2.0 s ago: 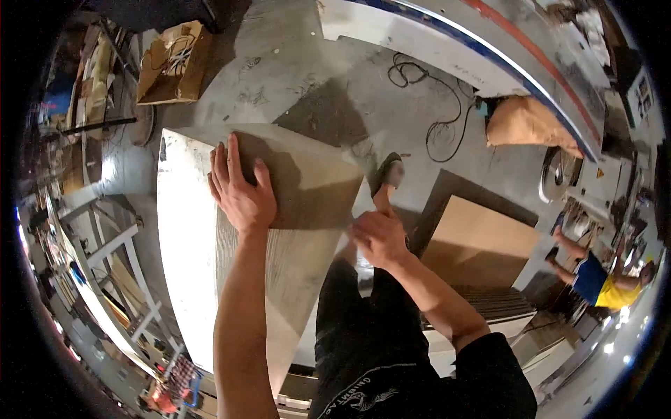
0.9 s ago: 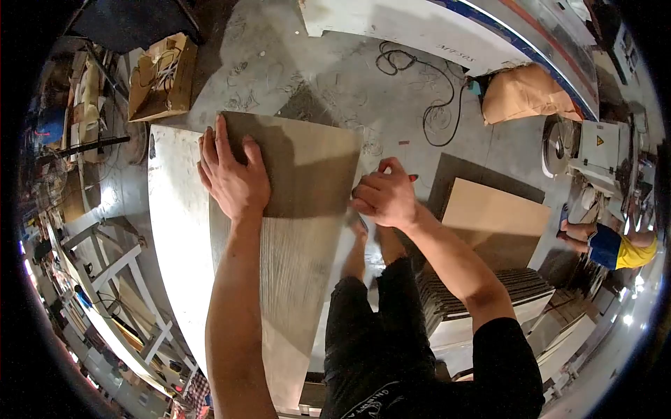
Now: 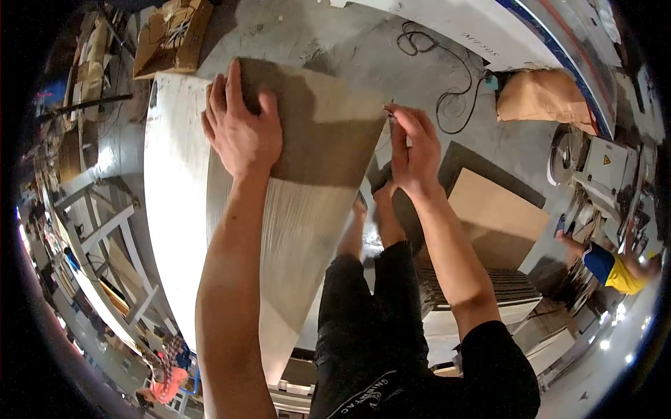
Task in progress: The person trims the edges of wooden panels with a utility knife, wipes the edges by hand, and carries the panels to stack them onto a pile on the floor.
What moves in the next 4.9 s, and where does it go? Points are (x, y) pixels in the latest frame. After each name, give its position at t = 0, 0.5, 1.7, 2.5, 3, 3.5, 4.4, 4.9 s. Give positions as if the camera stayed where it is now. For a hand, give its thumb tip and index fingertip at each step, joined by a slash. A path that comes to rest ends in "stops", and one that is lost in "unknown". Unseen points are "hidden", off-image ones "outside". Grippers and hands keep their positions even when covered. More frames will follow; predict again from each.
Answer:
red and black utility knife: (394, 117) (375, 254) hidden (305, 379) (309, 373) (299, 387) (295, 384) (289, 395)
left hand: (260, 89)/(235, 60) (262, 89)/(231, 64) (248, 336)/(233, 326) (258, 348)/(246, 342) (256, 366)/(257, 364) (257, 366)/(257, 366) (258, 365)/(259, 365) (259, 370)/(266, 372)
right hand: (394, 125)/(389, 108) (338, 269)/(321, 263) (310, 333)/(299, 331) (286, 376)/(282, 375) (290, 368)/(281, 369) (283, 384)/(277, 384) (280, 383)/(276, 385) (278, 390)/(277, 391)

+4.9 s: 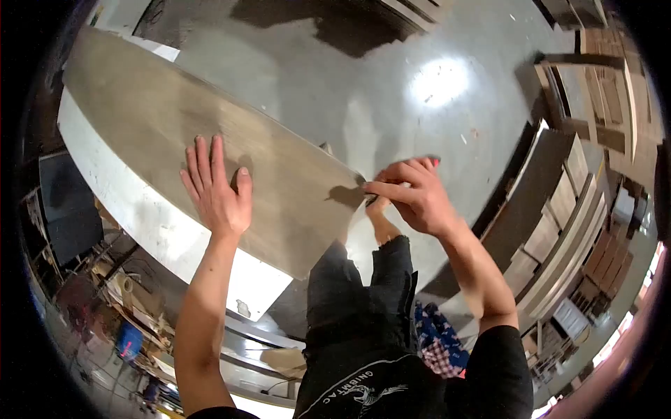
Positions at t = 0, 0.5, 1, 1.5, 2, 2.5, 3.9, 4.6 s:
red and black utility knife: (421, 164) (419, 233) (390, 265) (365, 291) (343, 311) (377, 275) (446, 322) (516, 119)
left hand: (240, 171)/(218, 138) (259, 188)/(237, 158) (260, 187)/(239, 160) unknown
right hand: (392, 192)/(371, 184) (396, 238)/(380, 234) (363, 248)/(357, 239) (367, 260)/(366, 251) (316, 312)/(302, 306) (342, 270)/(336, 264) (447, 326)/(438, 311) (512, 140)/(499, 124)

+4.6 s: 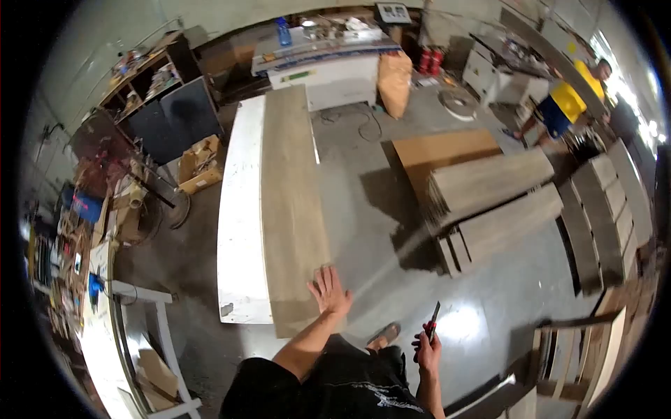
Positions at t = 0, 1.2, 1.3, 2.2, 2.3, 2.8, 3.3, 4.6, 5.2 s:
long grey-brown wood-grain panel: (294, 199) (301, 196) (283, 202) (261, 262) (230, 278) (234, 83) (324, 185) (316, 233) (316, 233)
red and black utility knife: (431, 327) (268, 219) (262, 225) (230, 190) (223, 166) (267, 59) (327, 141) (371, 251) (379, 313)
left hand: (347, 292)/(331, 269) (288, 315)/(278, 288) (275, 318)/(264, 297) (297, 353)/(292, 360) (287, 322)/(277, 320) (336, 242)/(324, 241) (323, 311)/(328, 325) (290, 289)/(271, 277) (286, 277)/(271, 267)
right hand: (421, 333)/(422, 326) (281, 225)/(265, 218) (271, 229)/(254, 225) (244, 210)/(243, 190) (232, 194)/(231, 172) (254, 36)/(237, 50) (320, 121)/(320, 127) (368, 244)/(368, 253) (385, 309)/(377, 315)

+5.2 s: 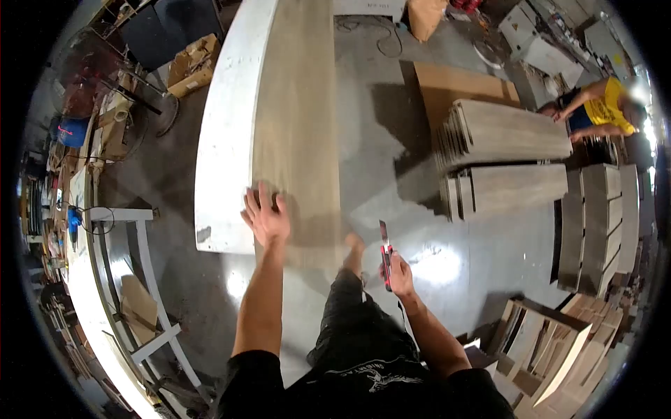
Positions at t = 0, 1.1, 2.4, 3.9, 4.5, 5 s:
red and black utility knife: (386, 257) (349, 262) (359, 264) (340, 73) (338, 16) outside
right hand: (394, 254)/(382, 257) (346, 266)/(352, 257) (354, 266)/(355, 260) (334, 71)/(342, 72) (334, 14)/(342, 20) outside

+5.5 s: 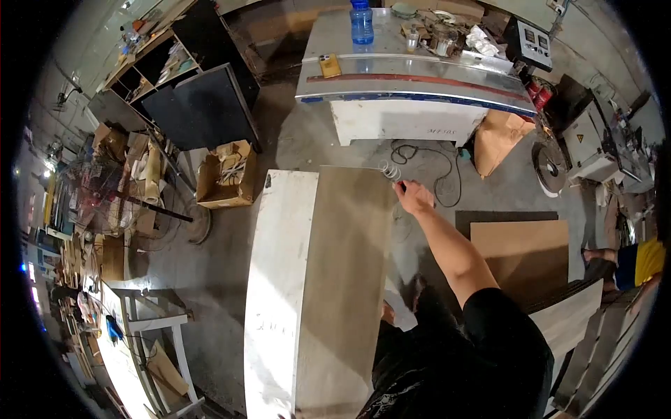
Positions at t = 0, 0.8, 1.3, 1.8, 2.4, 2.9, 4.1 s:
red and black utility knife: (400, 208) (405, 176) (408, 176) (380, 156) (325, 156) (340, 154) (362, 158)

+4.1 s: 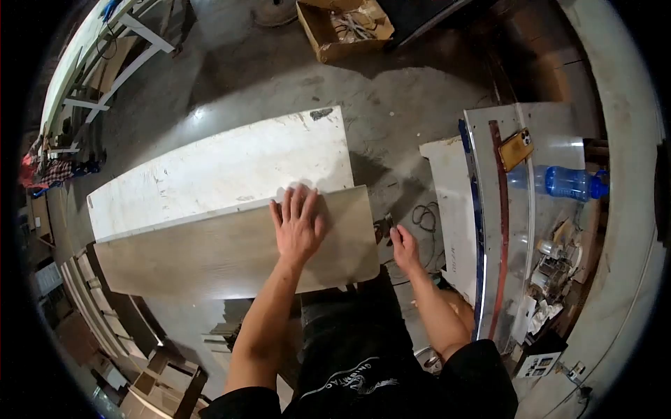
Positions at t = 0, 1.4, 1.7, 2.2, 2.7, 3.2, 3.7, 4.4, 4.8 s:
red and black utility knife: (393, 230) (413, 168) (378, 185) (375, 191) (410, 266) (411, 210) (421, 274) (407, 285) (404, 293)
left hand: (320, 217)/(314, 189) (325, 198)/(317, 180) (325, 199)/(318, 179) (325, 200)/(312, 181) (324, 203)/(310, 183) (330, 199)/(322, 182) (337, 206)/(331, 182) (344, 208)/(340, 186) (344, 209)/(340, 186)
right hand: (394, 230)/(393, 230) (371, 161)/(377, 162) (366, 181)/(361, 181) (375, 193)/(369, 180) (387, 274)/(379, 269) (388, 226)/(375, 221) (397, 275)/(390, 266) (384, 278)/(382, 268) (379, 285)/(381, 274)

